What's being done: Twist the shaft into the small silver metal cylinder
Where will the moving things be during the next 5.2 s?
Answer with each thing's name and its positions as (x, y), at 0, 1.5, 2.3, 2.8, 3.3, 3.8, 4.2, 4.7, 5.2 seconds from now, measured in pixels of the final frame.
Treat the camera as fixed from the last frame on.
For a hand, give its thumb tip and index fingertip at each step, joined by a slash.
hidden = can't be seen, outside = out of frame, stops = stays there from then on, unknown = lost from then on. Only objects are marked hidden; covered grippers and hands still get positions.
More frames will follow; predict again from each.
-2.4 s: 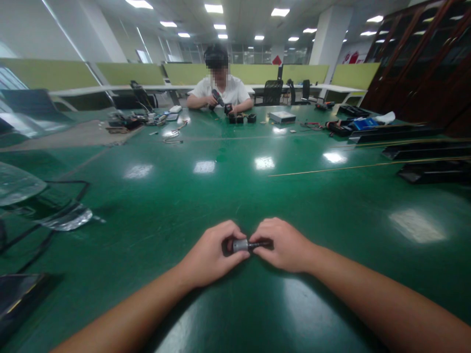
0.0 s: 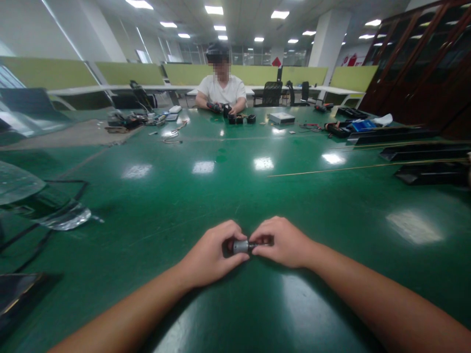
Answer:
small dark metal ring: (251, 246) (257, 246) (275, 243) (273, 243) (250, 242) (252, 246) (253, 246) (257, 246) (261, 245)
right hand: (257, 252)/(253, 247) (261, 252)/(257, 249) (277, 248)/(273, 246) (276, 250)/(272, 247) (252, 248)/(249, 241) (256, 254)/(251, 248) (258, 252)/(252, 249) (262, 252)/(256, 249) (268, 251)/(261, 249)

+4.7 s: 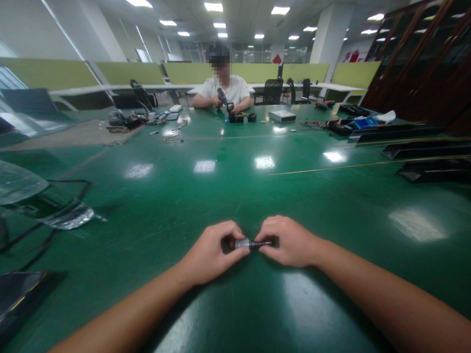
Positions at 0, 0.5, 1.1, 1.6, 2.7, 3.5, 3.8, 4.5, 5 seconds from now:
small dark metal ring: (258, 244) (262, 243) (280, 238) (265, 241) (256, 244) (272, 242) (279, 237) (265, 241) (252, 243)
right hand: (263, 250)/(257, 247) (269, 249)/(262, 248) (285, 243)/(278, 241) (267, 249)/(263, 245) (260, 250)/(256, 246) (277, 247)/(271, 244) (284, 243)/(279, 240) (267, 249)/(262, 243) (253, 249)/(251, 245)

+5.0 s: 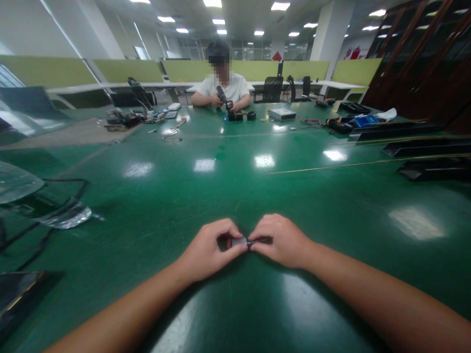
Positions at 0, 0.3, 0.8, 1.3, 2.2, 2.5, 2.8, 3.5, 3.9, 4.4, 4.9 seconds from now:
small dark metal ring: (249, 242) (250, 244) (251, 244) (256, 243) (275, 237) (269, 238) (250, 243) (250, 242) (251, 243) (254, 243) (257, 243)
right hand: (251, 248)/(249, 245) (252, 250)/(249, 245) (254, 250)/(251, 246) (259, 249)/(255, 246) (281, 242)/(276, 238) (273, 245)/(269, 242) (253, 248)/(251, 246) (252, 249)/(251, 244) (253, 249)/(253, 244) (257, 249)/(256, 245) (261, 248)/(260, 244)

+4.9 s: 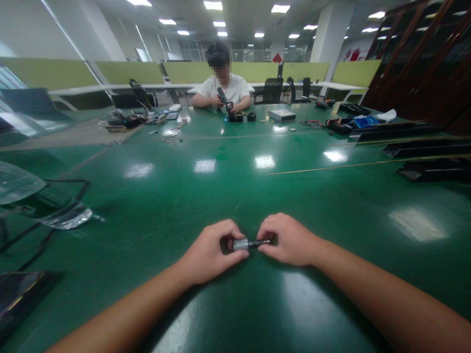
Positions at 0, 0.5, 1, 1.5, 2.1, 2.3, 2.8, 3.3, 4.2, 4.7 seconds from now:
small dark metal ring: (258, 243) (265, 242) (275, 239) (251, 242) (253, 243) (255, 243) (262, 240) (266, 238) (276, 234) (257, 242)
right hand: (262, 249)/(261, 245) (268, 247)/(269, 244) (277, 246)/(275, 241) (251, 248)/(251, 243) (257, 248)/(254, 246) (259, 249)/(256, 246) (266, 245)/(263, 243) (270, 244)/(267, 242) (278, 240)/(274, 236) (260, 248)/(259, 244)

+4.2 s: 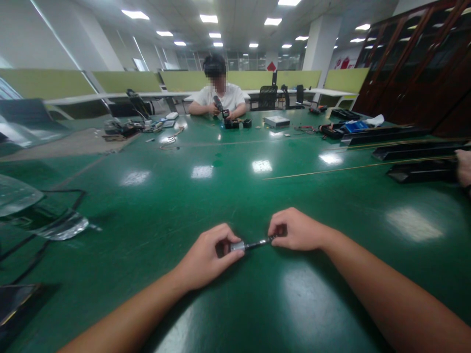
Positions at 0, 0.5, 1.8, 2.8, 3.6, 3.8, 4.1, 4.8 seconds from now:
small dark metal ring: (272, 238) (253, 246) (250, 248) (260, 247) (274, 240) (274, 241) (272, 243) (249, 249)
right hand: (274, 244)/(270, 240) (256, 252)/(255, 248) (254, 253)/(251, 251) (264, 252)/(262, 249) (277, 246)/(273, 242) (277, 247)/(274, 242) (273, 249)/(270, 244) (251, 255)/(248, 251)

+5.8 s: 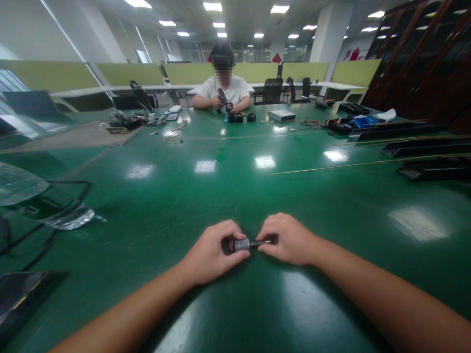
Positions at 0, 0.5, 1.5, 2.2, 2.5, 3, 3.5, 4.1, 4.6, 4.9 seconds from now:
small dark metal ring: (258, 243) (262, 243) (280, 236) (251, 247) (252, 243) (252, 244) (255, 244) (261, 243) (268, 243) (269, 243)
right hand: (260, 250)/(258, 247) (268, 248)/(265, 245) (283, 242)/(279, 239) (256, 251)/(253, 247) (254, 248)/(253, 244) (255, 250)/(252, 246) (258, 250)/(256, 247) (265, 248)/(263, 246) (271, 249)/(269, 246) (272, 249)/(269, 245)

